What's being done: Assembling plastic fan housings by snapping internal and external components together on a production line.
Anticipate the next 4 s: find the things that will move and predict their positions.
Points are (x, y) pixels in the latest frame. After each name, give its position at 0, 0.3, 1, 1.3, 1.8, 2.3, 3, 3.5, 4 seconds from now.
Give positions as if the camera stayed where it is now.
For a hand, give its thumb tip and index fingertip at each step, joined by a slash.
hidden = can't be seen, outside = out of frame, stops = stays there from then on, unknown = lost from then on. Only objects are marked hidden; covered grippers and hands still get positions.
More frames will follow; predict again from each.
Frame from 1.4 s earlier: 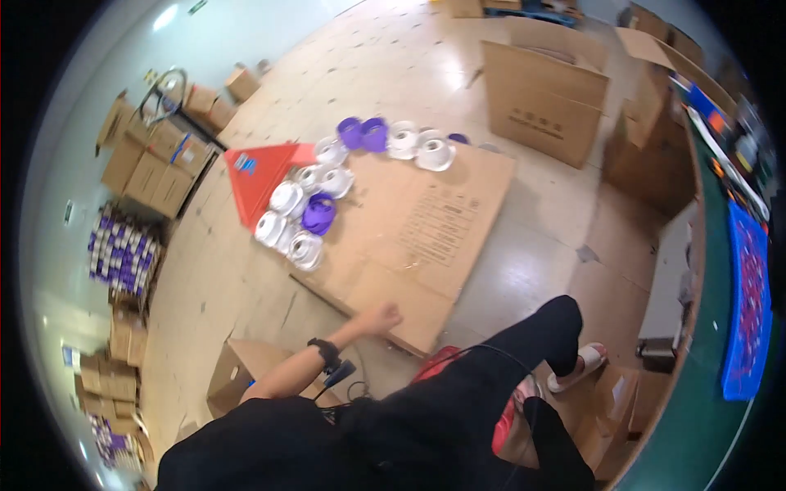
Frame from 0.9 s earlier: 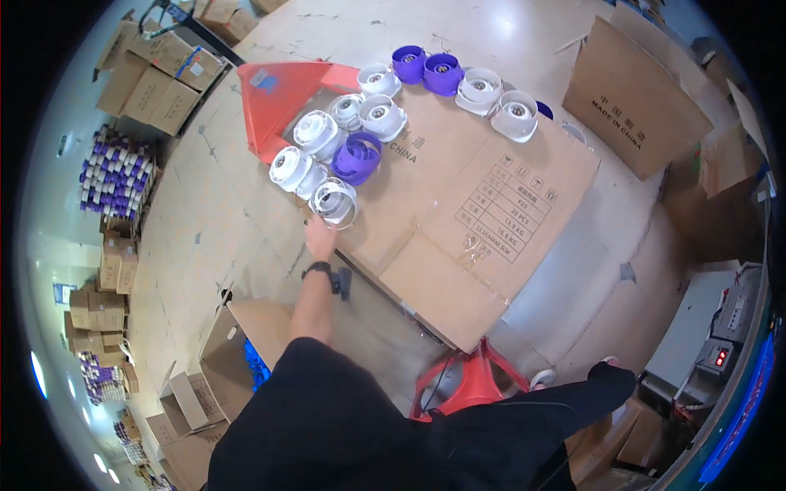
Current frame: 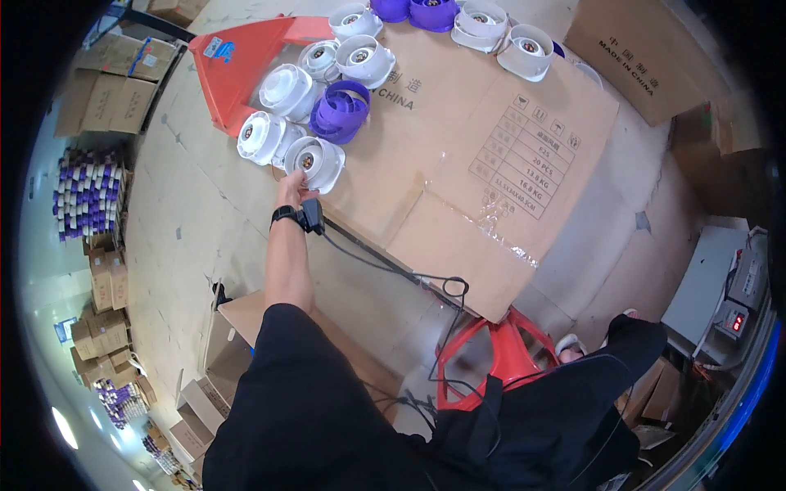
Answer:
white plastic fan housing: (313, 163) (309, 167) (639, 438) outside hidden hidden hidden hidden outside
purple plastic fan housing: (340, 112) (340, 112) (340, 112) (340, 112) (340, 112) (340, 112) (336, 113) (333, 118) (353, 137)
left hand: (306, 171)/(309, 173) (299, 180)/(301, 179) (653, 388)/(663, 386) unknown

